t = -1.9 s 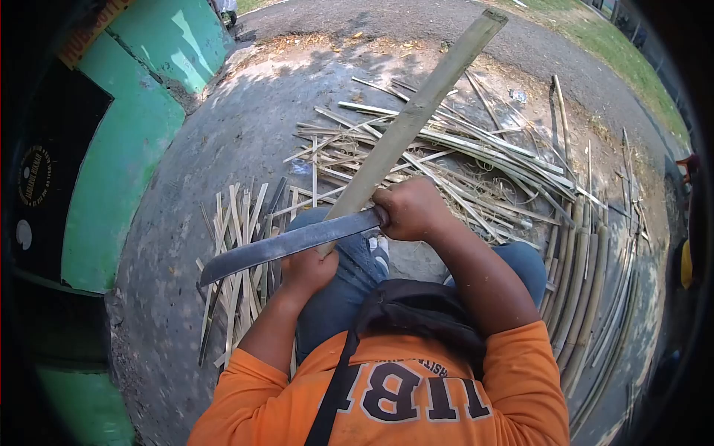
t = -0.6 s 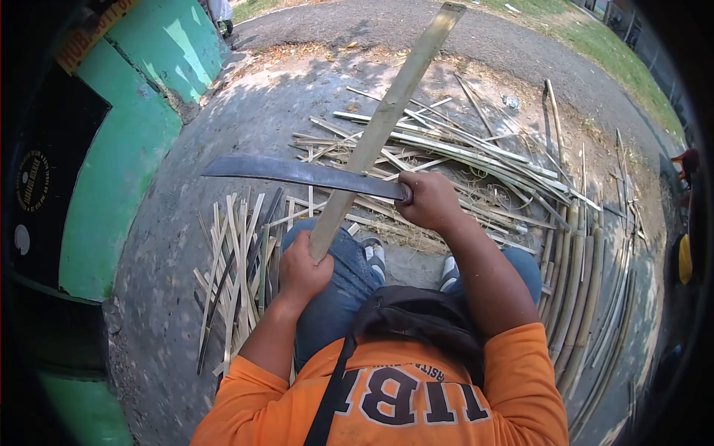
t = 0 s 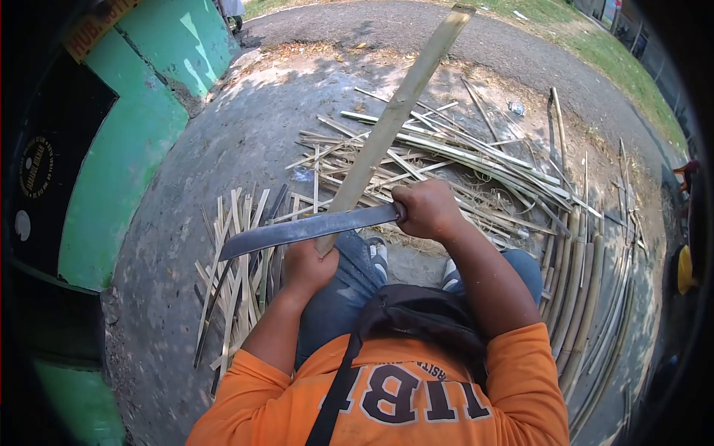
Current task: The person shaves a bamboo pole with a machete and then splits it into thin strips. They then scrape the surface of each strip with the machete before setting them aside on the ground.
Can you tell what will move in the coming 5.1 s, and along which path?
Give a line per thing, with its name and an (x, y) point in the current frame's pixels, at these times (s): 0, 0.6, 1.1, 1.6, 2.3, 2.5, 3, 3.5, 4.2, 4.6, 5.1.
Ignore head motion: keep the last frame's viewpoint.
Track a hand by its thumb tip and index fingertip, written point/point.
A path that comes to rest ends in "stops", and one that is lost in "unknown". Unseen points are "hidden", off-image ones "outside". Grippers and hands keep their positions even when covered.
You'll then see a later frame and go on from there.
machete: (321, 225) (320, 167) (340, 131) (337, 144) (371, 85) (398, 69) (332, 137) (340, 110) (415, 64) (501, 60) (397, 90)
flat bamboo strip: (376, 145) (374, 147) (383, 143) (377, 139) (391, 141) (402, 159) (410, 163) (417, 155) (399, 170) (319, 168) (323, 159)
left hand: (330, 247)/(326, 227) (331, 241)/(328, 222) (338, 249)/(335, 232) (337, 250)/(332, 234) (332, 252)/(329, 235) (338, 253)/(333, 234) (342, 257)/(337, 239) (336, 252)/(333, 233) (314, 271)/(312, 254) (270, 281)/(274, 264) (277, 281)/(271, 267)
right hand: (401, 208)/(405, 205) (405, 191)/(408, 188) (419, 178)/(424, 173) (414, 185)/(418, 177) (432, 164)/(436, 162) (424, 169)/(425, 164) (420, 187)/(420, 174) (422, 175)/(428, 167) (449, 156)/(459, 158) (499, 141)/(503, 142) (444, 165)/(456, 162)

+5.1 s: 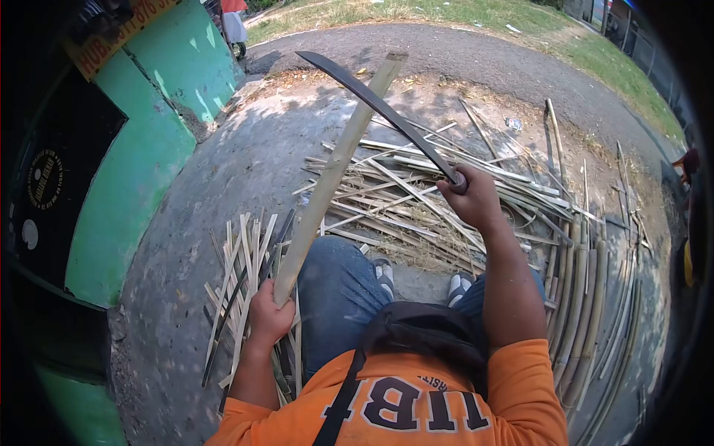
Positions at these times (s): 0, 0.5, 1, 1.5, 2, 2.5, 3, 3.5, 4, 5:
machete: (394, 117) (355, 158) (343, 188) (336, 179) (324, 211) (329, 221) (327, 212) (341, 185) (374, 140) (345, 187)
flat bamboo strip: (328, 184) (379, 183) (381, 194) (384, 185) (383, 180) (385, 187) (377, 182) (372, 183) (376, 193) (390, 184)
left hand: (288, 298)/(282, 284) (319, 295)/(315, 279) stops
right hand: (439, 185)/(451, 181) (420, 200)/(426, 196) (416, 211)/(421, 208) (415, 208)/(418, 204) (412, 218)/(414, 211) (414, 221)/(416, 215) (411, 215)/(414, 210) (416, 207)/(418, 202) (427, 193)/(430, 190) (425, 203)/(428, 196)

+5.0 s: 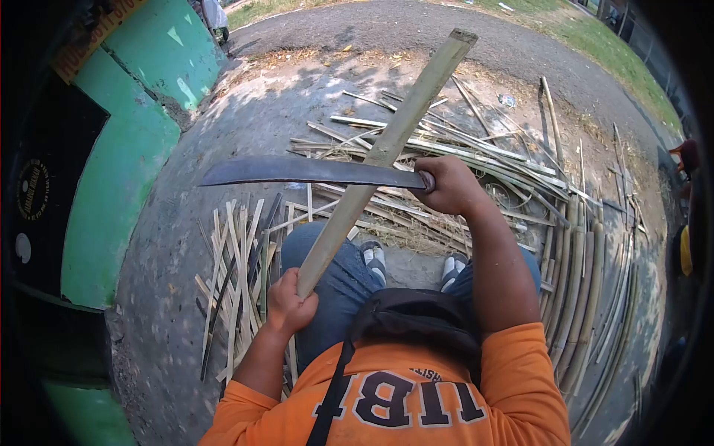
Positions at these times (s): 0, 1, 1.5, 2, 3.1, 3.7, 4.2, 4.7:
machete: (326, 172) (374, 102) (417, 71) (487, 72) (324, 145) (310, 211) (295, 213) (301, 189)
flat bamboo strip: (376, 165) (385, 170) (382, 177) (409, 170) (349, 172) (353, 176) (353, 174) (358, 169)
left hand: (309, 291)/(304, 273) (308, 293)/(305, 277) (307, 291)/(305, 275) (335, 280)/(316, 259) (318, 275)/(312, 277) (328, 256)/(322, 257) (327, 254)/(321, 253) (330, 246)/(325, 243)
right hand: (415, 186)/(418, 178) (442, 165)/(448, 161) (434, 159)/(442, 160) (433, 149)/(436, 158) (410, 187)/(417, 179) (395, 216)/(396, 211) (375, 223)/(385, 217) (392, 210)/(394, 203)

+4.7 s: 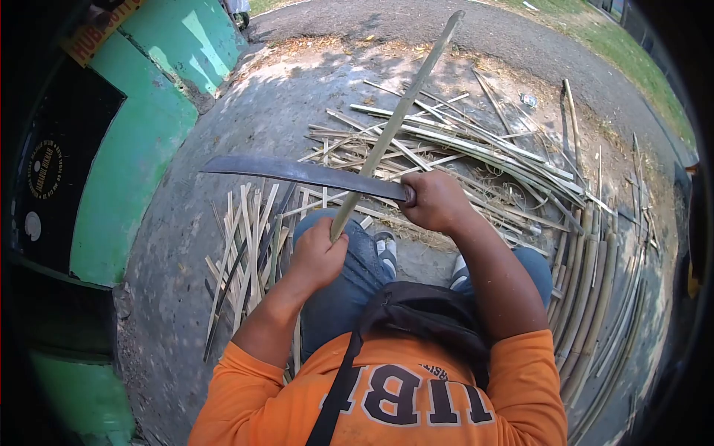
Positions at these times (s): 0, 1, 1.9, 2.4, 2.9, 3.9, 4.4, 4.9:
machete: (316, 175) (339, 155) (325, 164) (317, 187) (309, 209) (315, 213) (320, 207) (319, 204)
flat bamboo strip: (375, 158) (379, 165) (368, 161) (368, 166) (367, 173) (368, 178) (362, 179) (361, 174)
right hand: (407, 202)/(409, 195) (412, 194)/(421, 183) (409, 182)/(414, 183) (400, 197)/(405, 197) (394, 201)/(400, 200) (399, 196)/(404, 195) (403, 194)/(408, 193) (403, 193)/(408, 191)

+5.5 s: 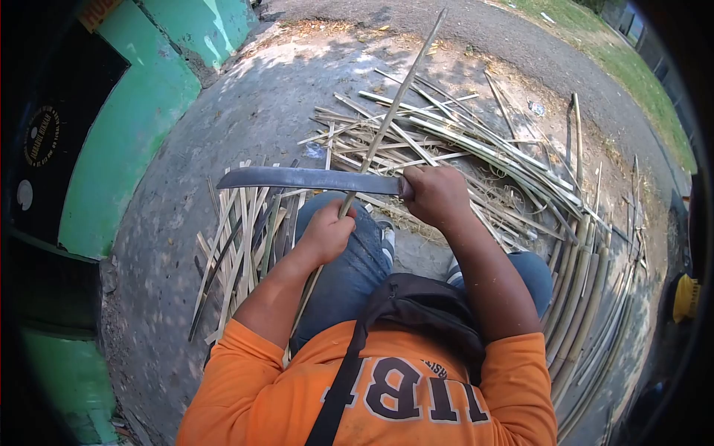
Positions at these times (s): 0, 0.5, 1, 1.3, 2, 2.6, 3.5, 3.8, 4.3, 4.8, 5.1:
machete: (321, 180) (325, 196) (325, 195) (363, 132) (330, 191) (350, 172) (444, 81) (348, 172) (398, 105) (372, 128) (372, 142)
flat bamboo strip: (369, 156) (381, 159) (374, 154) (381, 151) (387, 155) (387, 151) (398, 154) (397, 154) (391, 147) (389, 151) (384, 150)
right hand: (409, 184)/(417, 185) (413, 184)/(419, 184) (415, 182)/(422, 183) (442, 168)/(447, 170) (419, 187)/(427, 186) (438, 170)/(445, 173) (490, 143)/(492, 151) (441, 169)/(447, 171) (468, 152)/(471, 156) (452, 163)/(457, 166) (453, 164)/(458, 163)

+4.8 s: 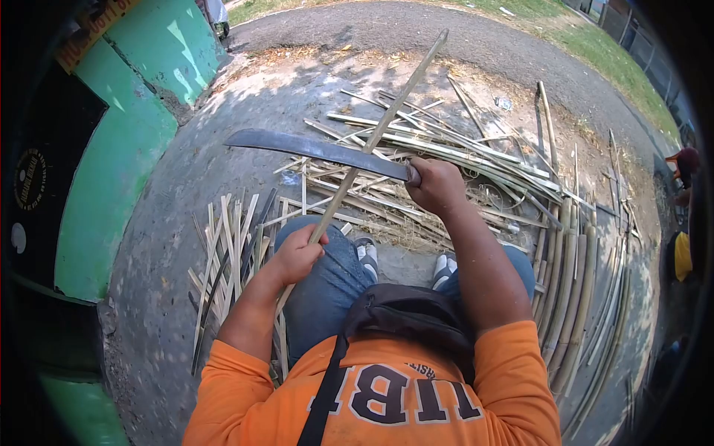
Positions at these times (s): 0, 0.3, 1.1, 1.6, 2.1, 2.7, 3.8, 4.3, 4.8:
machete: (331, 152) (333, 165) (315, 188) (315, 177) (333, 152) (545, 82) (446, 105) (466, 89) (510, 240)
flat bamboo strip: (355, 169) (351, 170) (363, 173) (362, 172) (361, 167) (349, 173) (241, 288) stops
left hand: (319, 248)/(324, 243) (315, 247)/(322, 243) (321, 251)/(325, 247) (323, 251)/(326, 245) (319, 252)/(325, 247) (305, 265)/(313, 257) (228, 361)/(211, 356) (256, 374)/(247, 370) (235, 251)/(231, 243)
right hand: (410, 172)/(417, 175) (414, 173)/(418, 172) (401, 182)/(406, 181) (403, 177)/(408, 176) (419, 168)/(423, 168) (491, 130)/(492, 140) (446, 162)/(453, 167) (475, 153)/(487, 161) (517, 265)/(526, 267)

